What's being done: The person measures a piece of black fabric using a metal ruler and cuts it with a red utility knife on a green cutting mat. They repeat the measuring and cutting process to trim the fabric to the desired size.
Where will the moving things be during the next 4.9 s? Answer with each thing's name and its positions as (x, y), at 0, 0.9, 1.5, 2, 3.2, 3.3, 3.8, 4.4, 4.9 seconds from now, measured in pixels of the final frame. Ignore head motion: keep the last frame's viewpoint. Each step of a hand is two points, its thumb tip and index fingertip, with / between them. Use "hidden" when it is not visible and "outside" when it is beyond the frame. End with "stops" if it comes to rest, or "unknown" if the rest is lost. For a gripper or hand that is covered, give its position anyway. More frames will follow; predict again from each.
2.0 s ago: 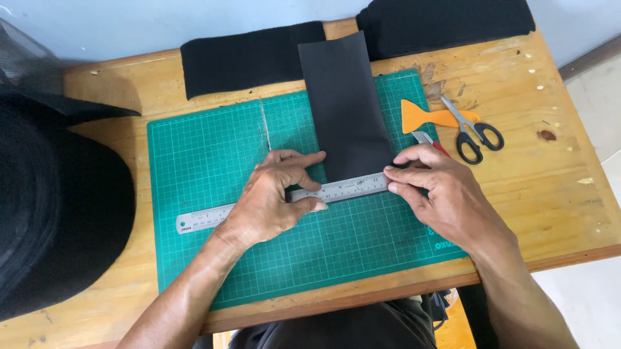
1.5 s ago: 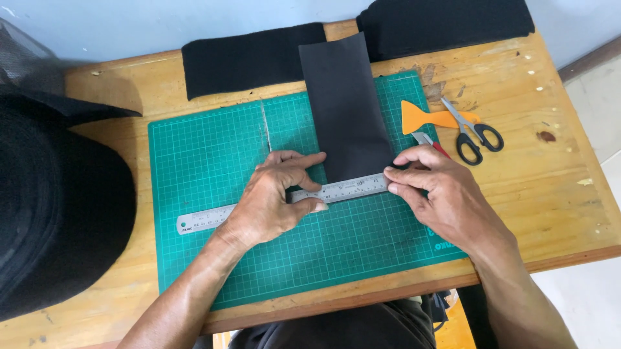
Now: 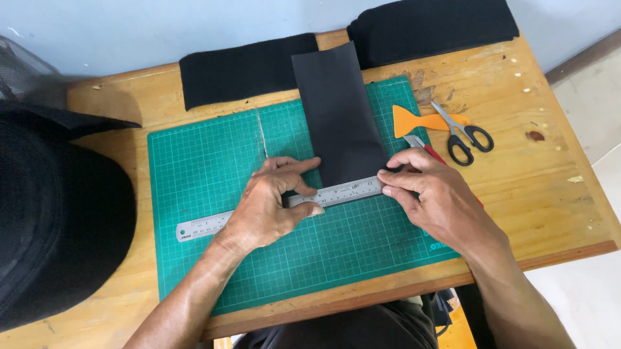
right hand: (385, 187)/(375, 177) (385, 187)/(375, 179) (385, 187)/(375, 179) (386, 188)/(375, 181) (385, 188)/(373, 176) (386, 188)/(373, 176) (386, 187)/(373, 176) (385, 188)/(373, 177) (397, 180)/(376, 167)

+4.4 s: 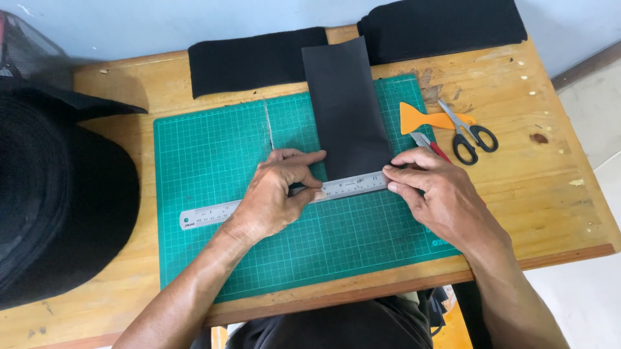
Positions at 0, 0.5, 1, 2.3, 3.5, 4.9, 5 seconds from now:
right hand: (390, 182)/(378, 171) (403, 174)/(382, 161) (400, 177)/(385, 171) (392, 180)/(386, 171) stops

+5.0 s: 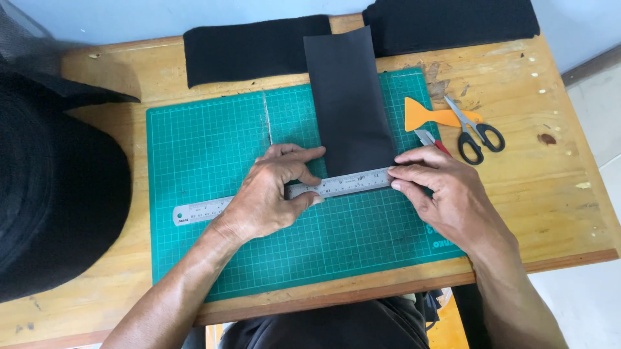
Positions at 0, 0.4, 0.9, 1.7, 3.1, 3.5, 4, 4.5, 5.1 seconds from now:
red utility knife: (446, 152) (446, 152) (446, 152) (446, 152) (455, 171) (459, 176) (452, 207) (433, 216) (439, 204)
left hand: (318, 204)/(322, 188) (317, 203)/(321, 187) (317, 203)/(321, 188) (317, 203)/(321, 187) (366, 186)/(381, 186) (372, 183)/(388, 183) (376, 190)/(390, 184) stops
right hand: (395, 182)/(388, 170) (396, 181)/(389, 169) (396, 182)/(388, 170) (396, 182)/(388, 171) (458, 180)/(460, 164) (450, 189)/(464, 154) (440, 227)/(453, 178) (429, 230)/(425, 183) (426, 213)/(437, 169)

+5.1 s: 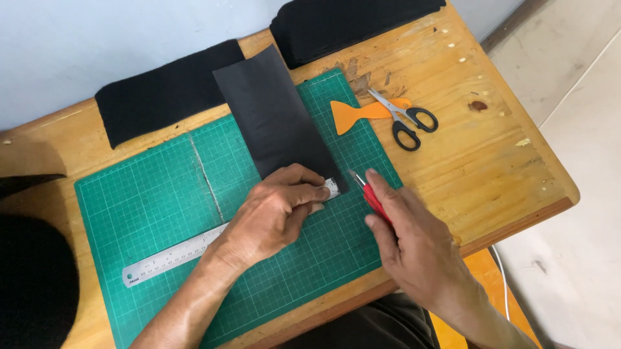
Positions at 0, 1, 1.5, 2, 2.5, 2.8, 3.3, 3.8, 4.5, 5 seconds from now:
red utility knife: (378, 207) (414, 163) stops
left hand: (317, 204)/(330, 194) (254, 222)/(259, 197) (263, 236)/(260, 212) (264, 233)/(260, 211) (264, 233)/(258, 213) (264, 233)/(258, 213) (264, 233)/(259, 214) (262, 230)/(258, 213) (262, 233)/(258, 215) (265, 234)/(259, 218)
right hand: (369, 219)/(370, 171) (334, 197)/(323, 183) (337, 194)/(325, 180) stops

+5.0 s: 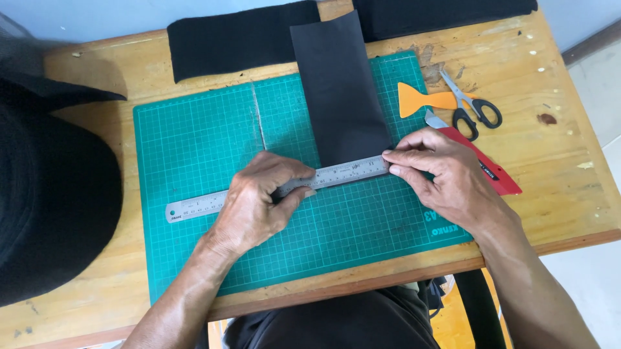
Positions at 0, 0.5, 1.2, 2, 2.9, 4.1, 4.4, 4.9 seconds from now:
left hand: (313, 193)/(312, 176) (312, 193)/(313, 176) (312, 192)/(316, 173) (313, 193)/(315, 176) (312, 192)/(314, 174) (313, 192)/(314, 173) (313, 192)/(313, 174) (324, 158)/(344, 148)

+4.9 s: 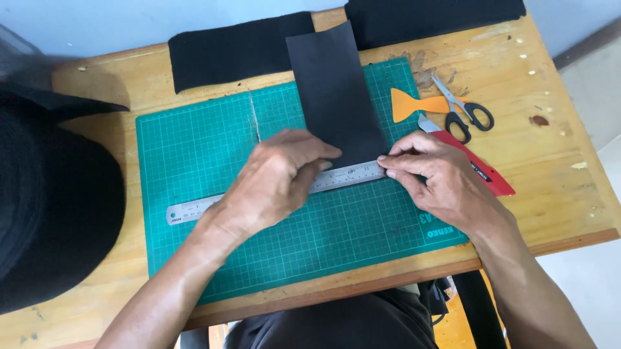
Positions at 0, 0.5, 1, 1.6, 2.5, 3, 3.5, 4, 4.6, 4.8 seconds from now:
red utility knife: (469, 160) (469, 160) (460, 159) (416, 206) (409, 210) (403, 208) hidden hidden (444, 165) (449, 150)
left hand: (318, 163)/(337, 153) (363, 174)/(375, 181) (364, 177)/(366, 185) (364, 173)/(383, 174) (368, 169)/(386, 174) (359, 172)/(383, 176) (360, 172)/(382, 176) (358, 170)/(383, 175) (369, 176)/(382, 169) (364, 175)/(370, 170)
right hand: (388, 172)/(377, 162) (397, 168)/(385, 142) (447, 160)/(456, 126) (417, 225)/(410, 178) (411, 231)/(407, 175) (392, 230)/(392, 174) (394, 233)/(392, 177) (399, 239)/(395, 182) (441, 186)/(434, 132) (441, 169)/(430, 133)

